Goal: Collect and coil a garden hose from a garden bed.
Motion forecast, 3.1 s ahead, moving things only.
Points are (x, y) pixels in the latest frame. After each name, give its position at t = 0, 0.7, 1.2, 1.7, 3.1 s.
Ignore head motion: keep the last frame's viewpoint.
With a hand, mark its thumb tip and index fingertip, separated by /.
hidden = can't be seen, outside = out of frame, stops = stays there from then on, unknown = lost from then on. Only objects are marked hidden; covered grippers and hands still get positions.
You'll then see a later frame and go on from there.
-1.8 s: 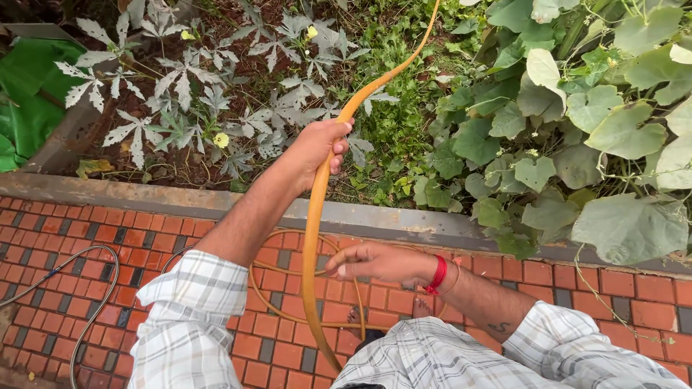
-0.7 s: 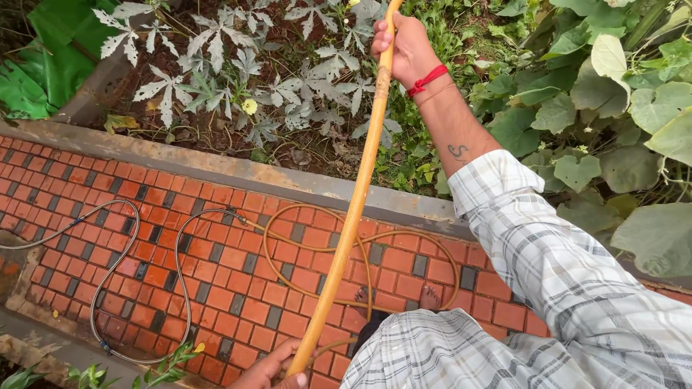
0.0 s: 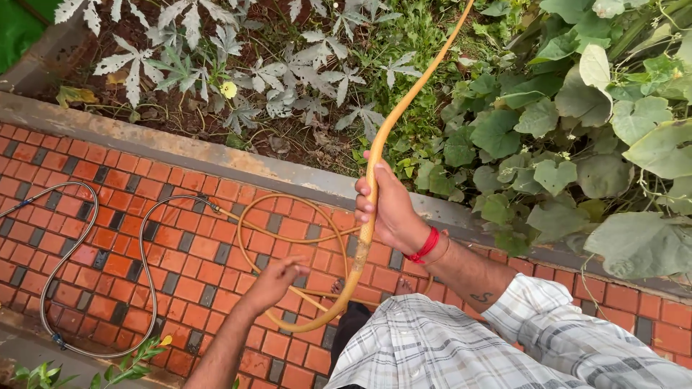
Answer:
orange garden hose: (364, 238) (358, 177) (368, 210) hidden (252, 207)
left hand: (298, 269)/(306, 261) (359, 54)/(368, 57) (326, 88)/(337, 91) (255, 276)/(252, 269) (70, 212)/(75, 212)
right hand: (378, 166)/(363, 156) (360, 181)/(341, 169) (349, 159)/(338, 161) unknown

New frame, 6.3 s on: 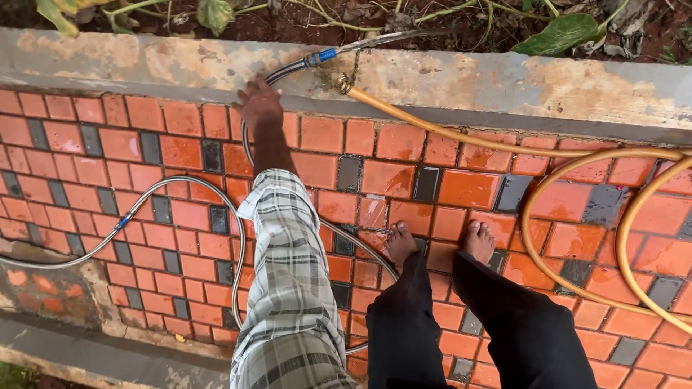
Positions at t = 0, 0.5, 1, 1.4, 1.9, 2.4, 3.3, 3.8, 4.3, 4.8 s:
orange garden hose: hidden hidden (652, 153) outside outside hidden hidden hidden outside hidden
silver metal hose with blue connector: (240, 238) (354, 192) (244, 226) (294, 220) stops
left hand: (305, 101)/(302, 86) (316, 1)/outside (320, 24)/outside (342, 264)/(329, 215) (374, 381)/(369, 327) unknown

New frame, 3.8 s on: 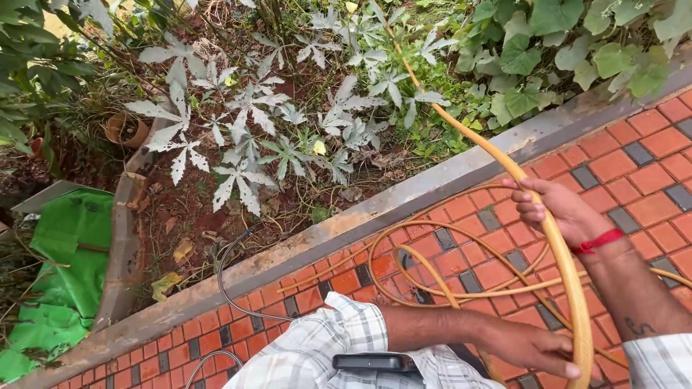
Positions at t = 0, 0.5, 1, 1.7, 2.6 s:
orange garden hose: (557, 243) (553, 271) (584, 272) (559, 288) (564, 257)
left hand: (574, 372)/(590, 373) (523, 179)/(537, 192) outside (523, 189)/(541, 195) (497, 128)/(515, 135)
right hand: (520, 178)/(505, 185) (578, 376)/(558, 370) (537, 186)/(532, 205) outside (575, 308)/(563, 299)

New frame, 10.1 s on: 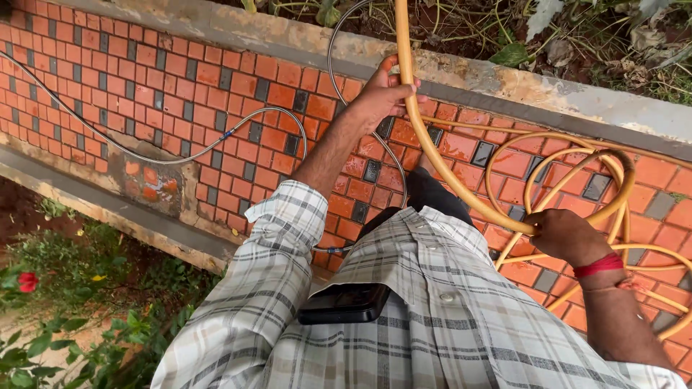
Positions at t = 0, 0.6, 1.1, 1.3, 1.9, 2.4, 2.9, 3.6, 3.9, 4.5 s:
orange garden hose: (503, 220) (475, 187) (401, 187) (388, 176) (406, 233) (387, 202) (371, 164) (374, 175) (376, 174) (370, 150)
left hand: (413, 89)/(405, 60) (397, 90)/(395, 57) (337, 87)/(342, 60) (321, 67)/(326, 41) (367, 83)/(374, 79) (345, 44)/(354, 37) outside (277, 20)/(284, 14) (282, 19)/(292, 9) outside
right hand: (535, 237)/(525, 223) (500, 203)/(503, 207) (431, 202)/(432, 202) (417, 192)/(419, 190) (438, 264)/(445, 266) (422, 224)/(424, 222) (403, 177)/(406, 170) (411, 194)/(412, 186) (409, 191)/(412, 182) (396, 165)/(397, 155)

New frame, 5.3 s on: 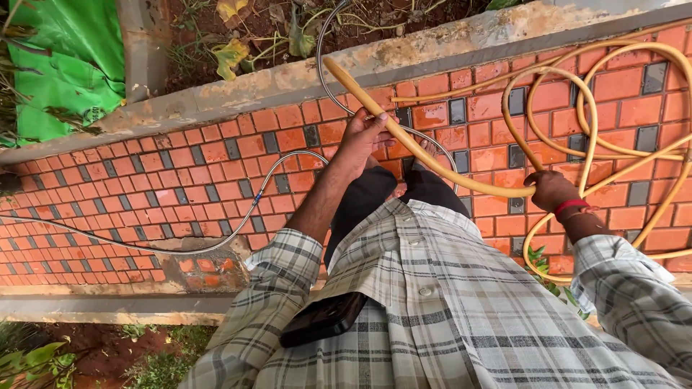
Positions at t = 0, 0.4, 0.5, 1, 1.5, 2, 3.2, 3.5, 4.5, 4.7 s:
orange garden hose: (514, 192) (580, 235) (577, 232) (565, 219) (504, 220) (503, 110) (452, 84) (439, 63) (404, 24) (399, 18)
silver metal hose with blue connector: (303, 152) (303, 152) (303, 152) (303, 152) (303, 152) (303, 152) (333, 88) (318, 94) (330, 107) (331, 108)
left hand: (381, 114)/(384, 112) (400, 155)/(406, 155) (405, 174)/(409, 168) (350, 148)/(354, 141) (339, 152)/(343, 145) (330, 119)/(328, 117) (323, 7)/outside (312, 26)/(314, 11) (330, 30)/(326, 27) (328, 30)/(326, 28)
right hand: (535, 189)/(525, 184) (615, 225)/(614, 225) unknown

